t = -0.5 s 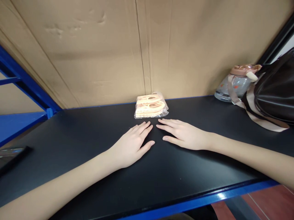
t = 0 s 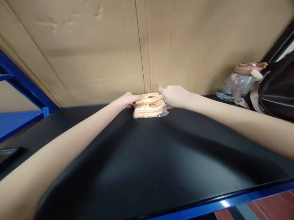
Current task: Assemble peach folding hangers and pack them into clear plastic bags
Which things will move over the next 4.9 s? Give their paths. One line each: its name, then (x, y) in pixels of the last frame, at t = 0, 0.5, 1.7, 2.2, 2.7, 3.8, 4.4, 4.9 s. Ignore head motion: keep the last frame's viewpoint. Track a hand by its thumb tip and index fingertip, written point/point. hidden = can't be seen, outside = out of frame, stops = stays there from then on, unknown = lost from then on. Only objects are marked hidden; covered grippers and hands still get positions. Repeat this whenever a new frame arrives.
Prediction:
bunch of peach folding hangers: (149, 103) (151, 99) (164, 158) stops
clear plastic bag: (153, 104) (157, 100) (193, 100) (212, 100) hidden (214, 104) stops
bunch of peach folding hangers: hidden hidden (153, 110) (150, 106) (151, 102) (149, 127) (147, 126) (159, 123)
clear plastic bag: hidden hidden (155, 111) (153, 106) (157, 103) (144, 130) (137, 126) (115, 122)
left hand: (142, 93)/(139, 93) (144, 87)/(144, 88) (160, 86)/(155, 82) (146, 99)/(143, 98) (144, 90)/(142, 91) (127, 117)/(127, 108) (121, 117)/(114, 104) (95, 110)/(90, 93)

